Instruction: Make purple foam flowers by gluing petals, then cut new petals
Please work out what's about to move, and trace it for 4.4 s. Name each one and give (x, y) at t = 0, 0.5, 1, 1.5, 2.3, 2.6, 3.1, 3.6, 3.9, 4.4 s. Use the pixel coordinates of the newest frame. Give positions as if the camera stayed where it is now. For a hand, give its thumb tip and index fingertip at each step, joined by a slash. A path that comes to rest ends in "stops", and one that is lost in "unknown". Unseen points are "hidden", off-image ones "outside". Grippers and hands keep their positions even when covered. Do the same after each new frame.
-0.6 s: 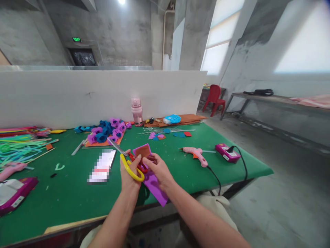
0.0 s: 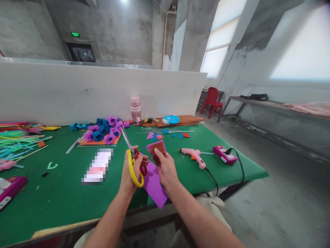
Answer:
yellow and red handled scissors: (132, 155) (135, 157) (136, 156) (135, 161) (142, 180) stops
brown petal template with small purple foam piece: (157, 149) (158, 150) (153, 152) (150, 164) (161, 153) (158, 155) stops
left hand: (144, 155)/(138, 148) (146, 156)/(141, 149) (150, 156)/(140, 148) (146, 168)/(143, 155) (143, 182)/(147, 180) (145, 179)/(148, 179) (144, 181)/(148, 178) (144, 183)/(146, 183) (145, 183)/(147, 185) (145, 186)/(146, 187)
right hand: (154, 150)/(156, 149) (156, 150)/(158, 151) (151, 154)/(151, 152) (145, 166)/(145, 166) (160, 153)/(160, 155) (157, 155)/(160, 157) (158, 156)/(160, 157) (158, 156)/(161, 158) (159, 157)/(161, 158) (159, 158)/(163, 161)

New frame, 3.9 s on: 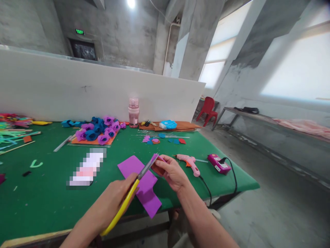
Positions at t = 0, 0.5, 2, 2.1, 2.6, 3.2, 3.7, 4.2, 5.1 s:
yellow and red handled scissors: (135, 184) (135, 185) (117, 164) (119, 164) (119, 165) (142, 173) (148, 176) stops
brown petal template with small purple foam piece: (155, 161) (155, 163) (139, 162) (141, 161) (144, 162) (163, 151) stops
left hand: (139, 189)/(140, 191) (138, 192)/(139, 193) (134, 163)/(127, 153) (136, 163)/(128, 154) (138, 164)/(129, 156) (144, 177)/(144, 165) (147, 181)/(150, 171) (148, 183)/(151, 174) (148, 185)/(151, 179)
right hand: (155, 161)/(157, 163) (155, 163)/(159, 166) (147, 159)/(139, 161) (140, 165)/(137, 161) (140, 166)/(139, 162) (159, 152)/(161, 152) stops

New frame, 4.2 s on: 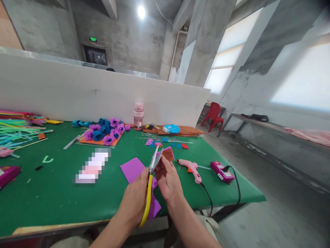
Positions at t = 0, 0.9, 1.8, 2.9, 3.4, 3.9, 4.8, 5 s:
yellow and red handled scissors: (150, 179) (150, 180) (142, 184) (143, 185) (143, 184) (143, 185) (125, 171) (117, 170)
brown petal template with small purple foam piece: (167, 155) (167, 155) (165, 157) (165, 158) (162, 161) (162, 161) (139, 182) (137, 178)
left hand: (149, 185)/(152, 176) (149, 187)/(152, 181) (140, 188)/(145, 180) (143, 191)/(146, 187) (143, 189)/(146, 184) (145, 191)/(147, 187) (139, 179)/(136, 164) (134, 173)/(128, 160)
right hand: (161, 157)/(163, 156) (162, 157)/(164, 155) (159, 162)/(160, 158) (160, 163)/(161, 158) (156, 167)/(158, 162) (156, 167)/(156, 162) (138, 192)/(137, 189) (143, 178)/(141, 186)

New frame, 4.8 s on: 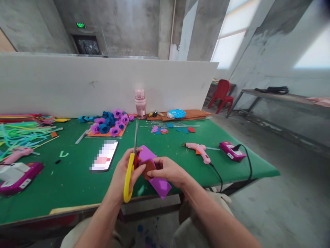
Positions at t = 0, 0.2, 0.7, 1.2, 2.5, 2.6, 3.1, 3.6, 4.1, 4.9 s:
yellow and red handled scissors: (132, 158) (125, 158) (126, 157) (119, 157) (132, 162) (133, 162) (146, 174) stops
brown petal template with small purple foam piece: (147, 167) (144, 163) (145, 161) (141, 152) (149, 163) (149, 164) (162, 155) (163, 155) stops
left hand: (147, 164)/(142, 151) (141, 160)/(134, 148) (141, 157)/(133, 146) (138, 152)/(124, 144) (148, 161)/(139, 151) (148, 162)/(140, 150) (145, 177)/(151, 163) (148, 178)/(154, 164) (150, 177)/(154, 168) (151, 180)/(154, 177)
right hand: (147, 176)/(146, 173) (150, 163)/(149, 170) (146, 161)/(147, 164) (141, 159)/(144, 153) (149, 160)/(148, 159) (151, 159)/(150, 157) (162, 150)/(162, 150) (162, 151)/(162, 151) (162, 151)/(163, 153) (163, 153)/(164, 154)

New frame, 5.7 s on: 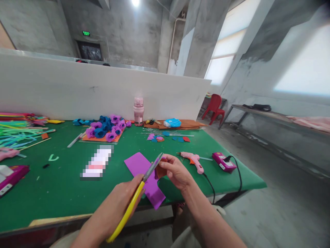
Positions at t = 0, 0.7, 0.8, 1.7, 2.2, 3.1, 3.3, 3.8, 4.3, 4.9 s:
yellow and red handled scissors: (141, 186) (128, 181) (120, 177) (135, 190) (134, 191) (134, 191) (130, 188) (134, 180) (118, 169) (127, 169)
brown petal template with small purple foam piece: (161, 167) (161, 170) (159, 172) (156, 175) (156, 176) (157, 177) (156, 176) (144, 189) (137, 174) (146, 171)
left hand: (142, 195)/(147, 191) (134, 185)/(137, 179) (129, 178)/(132, 167) (129, 195)/(140, 178) (132, 196)/(143, 183) (133, 197)/(143, 186) (133, 189)/(137, 183) (140, 185)/(141, 168) (132, 171)/(128, 159) (136, 172)/(134, 159)
right hand: (159, 163)/(161, 164) (158, 166)/(159, 165) (155, 169)/(157, 168) (152, 172)/(151, 172) (151, 174)/(150, 173) (152, 174)/(149, 172) (152, 174)/(151, 171) (137, 190)/(136, 175) (139, 169)/(135, 171) (141, 170)/(141, 166)

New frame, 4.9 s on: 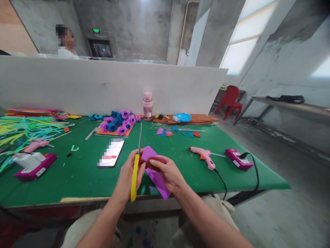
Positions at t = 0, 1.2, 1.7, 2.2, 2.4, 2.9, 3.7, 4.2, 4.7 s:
yellow and red handled scissors: (138, 161) (148, 174) (148, 174) (147, 174) (147, 175) (147, 176) (135, 170) (142, 167) (141, 169)
brown petal template with small purple foam piece: (155, 163) (167, 155) (168, 155) (168, 155) (168, 155) (167, 156) (164, 159) (158, 165) (161, 161)
left hand: (145, 163)/(144, 151) (146, 179)/(152, 167) (145, 179)/(152, 167) (147, 179)/(153, 168) (148, 179)/(153, 169) (147, 181)/(152, 172) (139, 174)/(143, 165) (151, 172)/(149, 157) (145, 173)/(149, 159)
right hand: (150, 162)/(150, 158) (160, 154)/(160, 152) (161, 154)/(161, 152) (160, 155)/(161, 153) (161, 155)/(161, 153) (161, 156)/(161, 153) (158, 159)/(159, 156) (151, 167)/(151, 164) (155, 161)/(156, 159)

